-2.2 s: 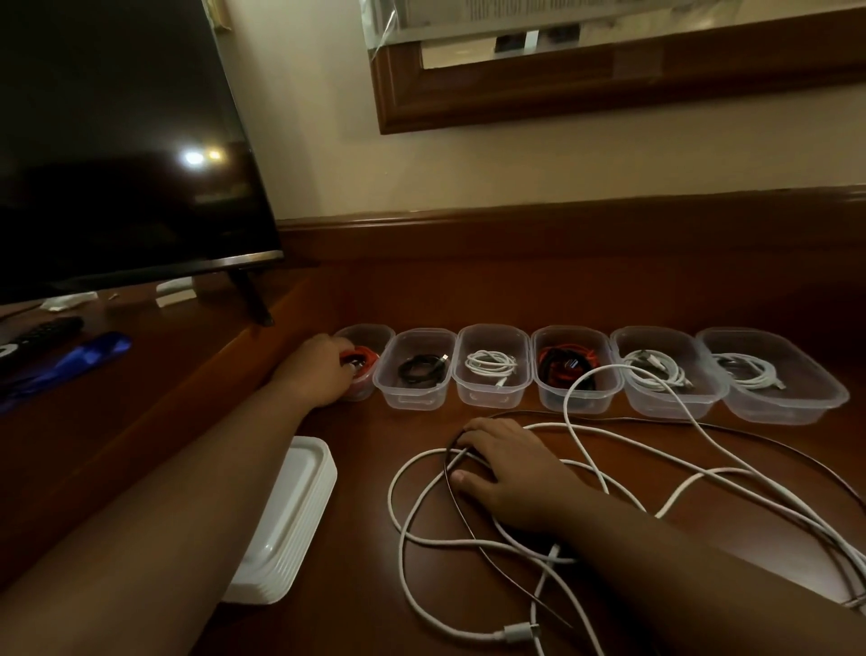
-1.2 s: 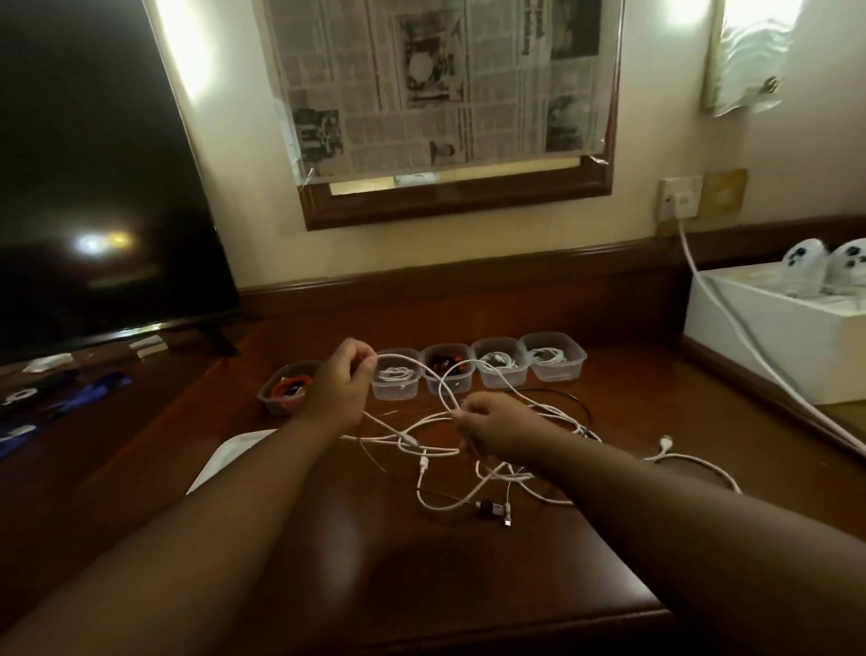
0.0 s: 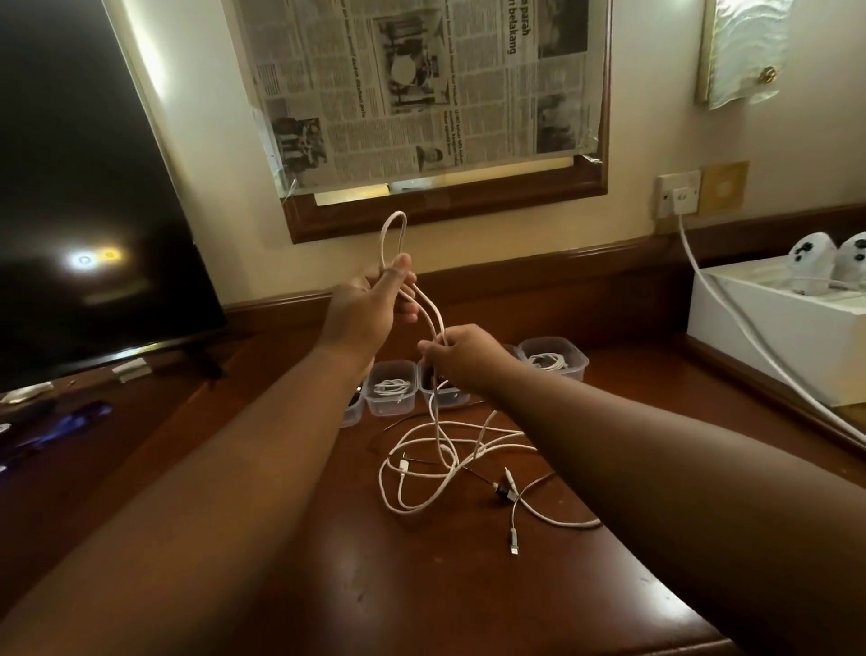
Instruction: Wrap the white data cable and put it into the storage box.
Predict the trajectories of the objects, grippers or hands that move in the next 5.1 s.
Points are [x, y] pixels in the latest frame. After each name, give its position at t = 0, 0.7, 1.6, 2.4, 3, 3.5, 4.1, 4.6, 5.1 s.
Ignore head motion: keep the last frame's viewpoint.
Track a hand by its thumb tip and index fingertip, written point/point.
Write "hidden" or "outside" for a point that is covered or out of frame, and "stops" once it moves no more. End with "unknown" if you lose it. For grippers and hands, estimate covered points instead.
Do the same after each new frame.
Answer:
white data cable: [428, 318] [514, 310] [469, 334] [553, 301] [499, 323] [528, 279] [441, 469] [451, 450] [484, 476]
left hand: [400, 255]/[412, 279] [421, 332]/[419, 344] [408, 273]/[429, 288] [463, 359]/[461, 367] [459, 344]/[458, 340] [468, 463]/[477, 490] [308, 321]/[325, 363] [386, 345]/[399, 383] [448, 383]/[474, 383]
right hand: [419, 342]/[420, 361] [515, 245]/[507, 272] [448, 335]/[444, 353] [519, 299]/[518, 325] [460, 378]/[459, 372] [500, 277]/[490, 299] [497, 598]/[527, 620] [460, 451]/[462, 466] [457, 359]/[425, 392]

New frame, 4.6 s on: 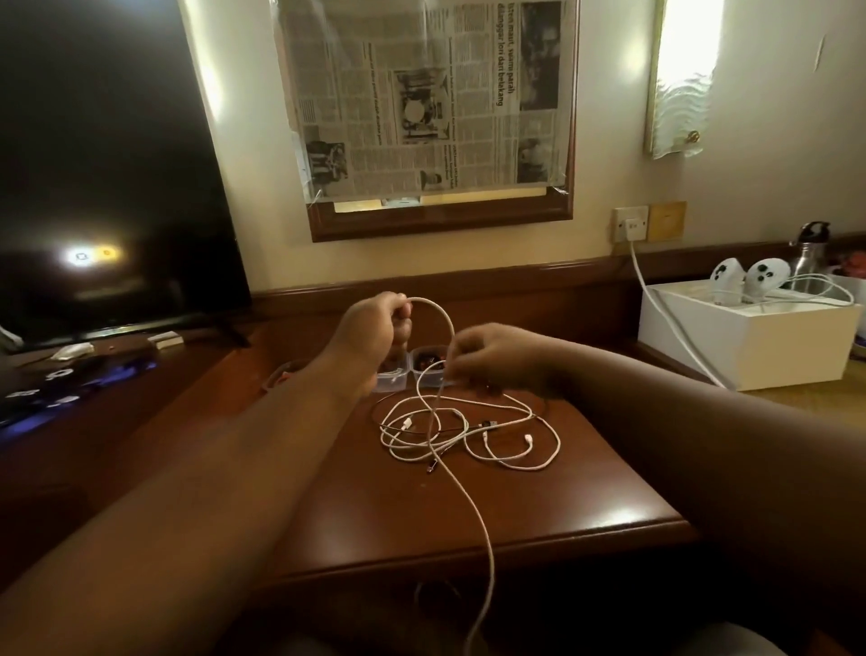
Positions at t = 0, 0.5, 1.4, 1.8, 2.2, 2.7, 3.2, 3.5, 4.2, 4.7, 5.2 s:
white data cable: [440, 379] [462, 401] [450, 373] [456, 354] [450, 355] [474, 322] [474, 303] [471, 328] [471, 318] [493, 290] [448, 350]
left hand: [400, 298]/[409, 319] [441, 326]/[458, 326] [447, 370]/[451, 373] [460, 365]/[471, 373] [452, 343]/[448, 348] [457, 359]/[467, 358] [451, 353]/[461, 367] [444, 351]/[445, 353] [444, 341]/[448, 345] [458, 355]/[477, 354] [464, 354]/[457, 334]
right hand: [447, 368]/[448, 377] [448, 312]/[424, 336] [465, 364]/[465, 375] [469, 296]/[473, 313] [447, 329]/[462, 378] [439, 326]/[453, 355] [505, 261]/[462, 294] [435, 329]/[461, 372] [433, 313]/[460, 360] [501, 251]/[478, 287] [439, 311]/[467, 374]

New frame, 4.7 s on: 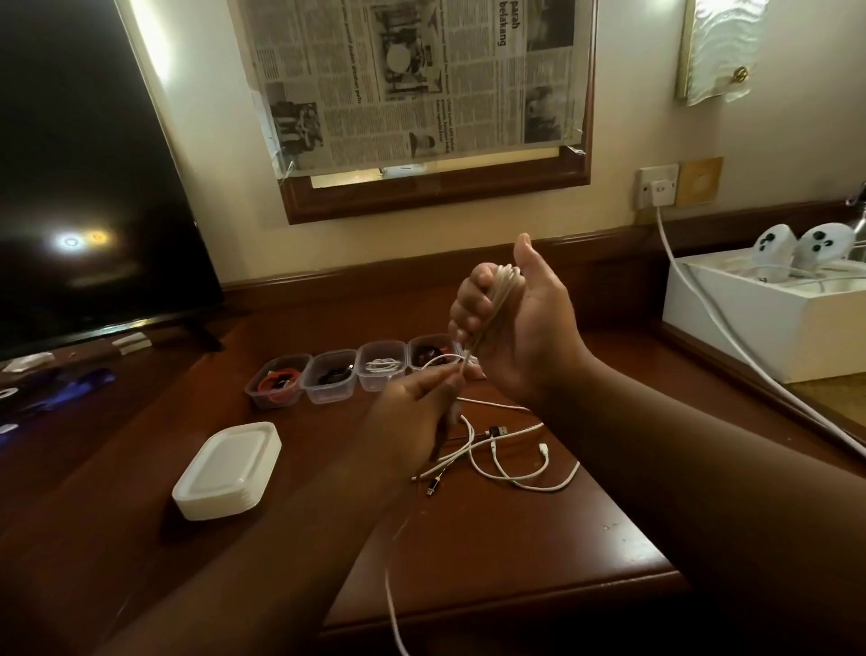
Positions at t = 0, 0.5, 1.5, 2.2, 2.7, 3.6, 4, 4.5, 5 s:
white data cable: [499, 291] [443, 372] [438, 390] [459, 376] [455, 390] [455, 382] [474, 360] [461, 368] [454, 374]
left hand: [457, 373]/[480, 373] [464, 378]/[454, 347] [439, 345]/[450, 364] [451, 380]/[455, 371] [447, 382]/[455, 374] [429, 378]/[427, 372] [420, 373]/[433, 370] [454, 387]/[467, 378] [458, 375]/[473, 380]
right hand: [510, 239]/[479, 291] [429, 323]/[468, 408] [436, 359]/[434, 378] [470, 351]/[467, 375] [456, 373]/[463, 385] [463, 363]/[471, 378] [488, 346]/[481, 364] [479, 354]/[469, 376] [467, 360]/[465, 379]

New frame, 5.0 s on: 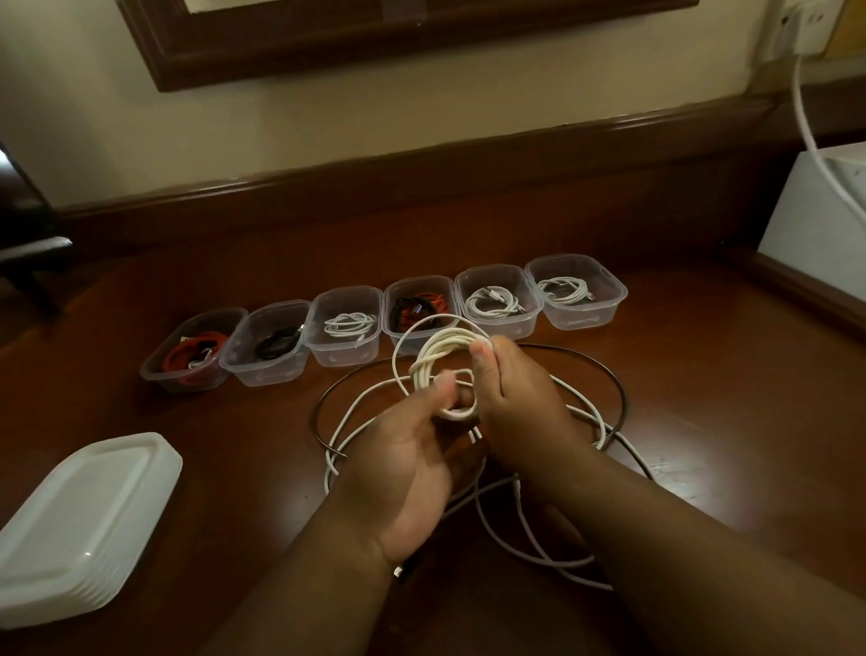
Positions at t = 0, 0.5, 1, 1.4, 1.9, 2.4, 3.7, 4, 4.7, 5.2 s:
white data cable: [449, 372] [464, 363] [453, 348] [449, 338] [435, 352] [435, 354] [442, 367] [442, 354] [406, 358] [403, 379]
left hand: [457, 381]/[485, 390] [450, 413]/[458, 374] [438, 371]/[453, 368] [426, 371]/[432, 369] [420, 382]/[427, 366] [418, 376]/[427, 356] [434, 438]/[449, 356] [451, 402]/[436, 340] [440, 379]/[400, 337] [445, 410]/[408, 345]
right hand: [473, 341]/[470, 376] [487, 329]/[474, 351] [474, 337]/[463, 362] [472, 342]/[457, 370] [442, 368]/[431, 381] [452, 363]/[451, 365] [461, 357]/[439, 376] [465, 350]/[446, 382] [438, 392]/[411, 372] [437, 383]/[437, 375]

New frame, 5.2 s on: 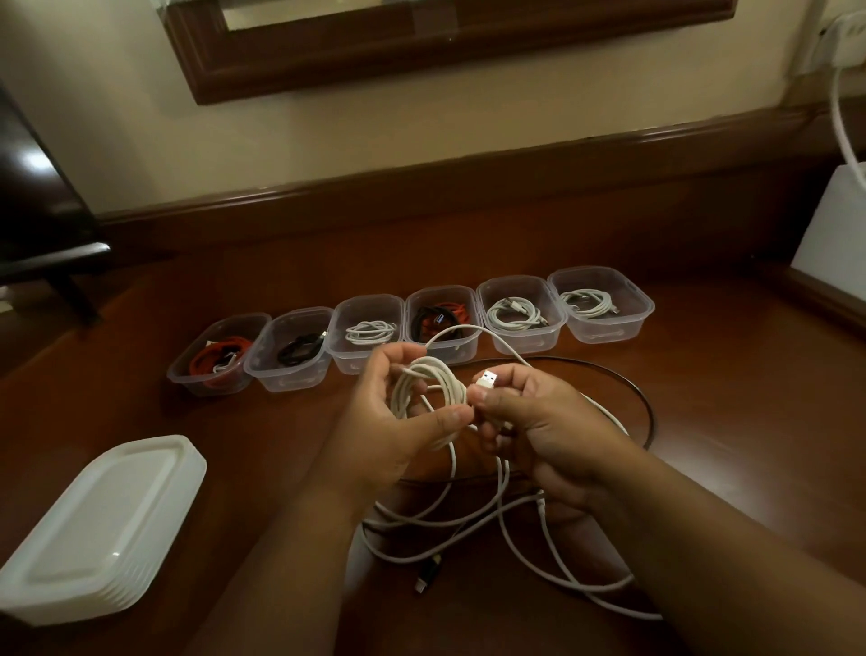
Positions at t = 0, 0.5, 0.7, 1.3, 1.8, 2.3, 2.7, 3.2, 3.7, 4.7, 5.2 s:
white data cable: [429, 391] [442, 399] [443, 407] [456, 398] [456, 395] [456, 404] [479, 419] [487, 422] [469, 415] [311, 423] [269, 340]
left hand: [472, 423]/[435, 357] [492, 417]/[446, 378] [495, 415]/[457, 394] [503, 400]/[447, 396] [511, 406]/[457, 371] [488, 413]/[469, 360] [461, 400]/[464, 374] [463, 402]/[462, 402] [423, 390]/[426, 392] [290, 422]/[270, 400] [247, 336]/[234, 344]
right hand: [465, 396]/[463, 387] [473, 388]/[471, 388] [472, 390]/[477, 384] [505, 383]/[463, 396] [479, 370]/[464, 405] [466, 400]/[453, 430] [478, 377]/[474, 420] [471, 396]/[462, 407] [456, 367]/[450, 366] [295, 379]/[283, 371] [337, 429]/[341, 411]

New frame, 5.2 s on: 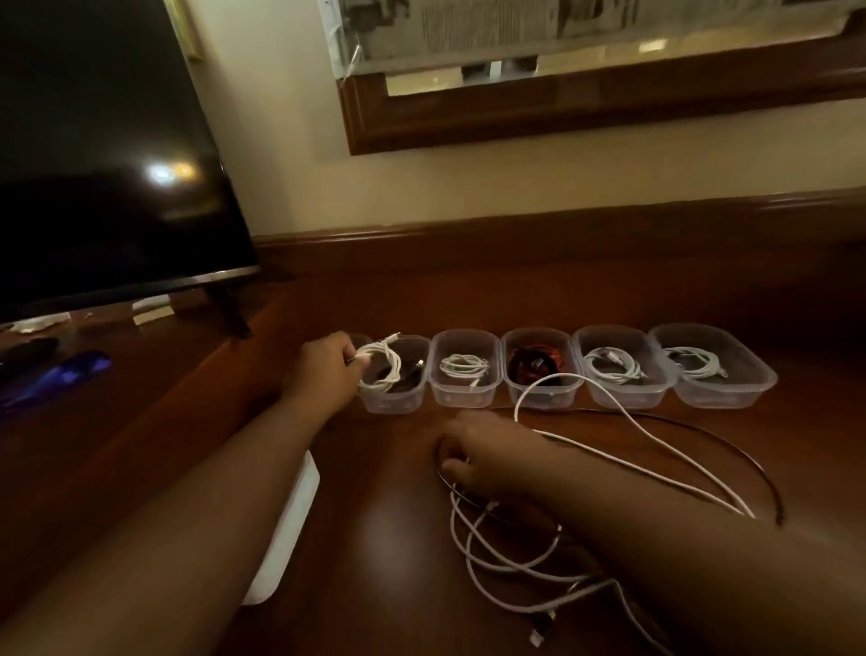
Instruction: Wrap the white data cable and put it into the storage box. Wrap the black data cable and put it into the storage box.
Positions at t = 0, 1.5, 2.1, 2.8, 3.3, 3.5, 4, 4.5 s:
white data cable: [379, 365] [412, 405] stops
black data cable: [609, 460] [601, 333] [685, 244] [764, 264] [736, 257] [771, 245] [641, 334] [622, 444]
left hand: [362, 360]/[352, 367] [498, 318]/[488, 332] [648, 254]/[645, 235] [637, 352]/[634, 359] [604, 334]/[594, 356] [602, 375]/[586, 393] [575, 268]/[600, 260] [573, 309]/[568, 237]
right hand: [443, 462]/[443, 443] [639, 400]/[652, 389] [647, 325]/[640, 316] [815, 204]/[854, 240] [801, 223]/[766, 270] outside [664, 358]/[684, 362] [649, 598]/[670, 578]

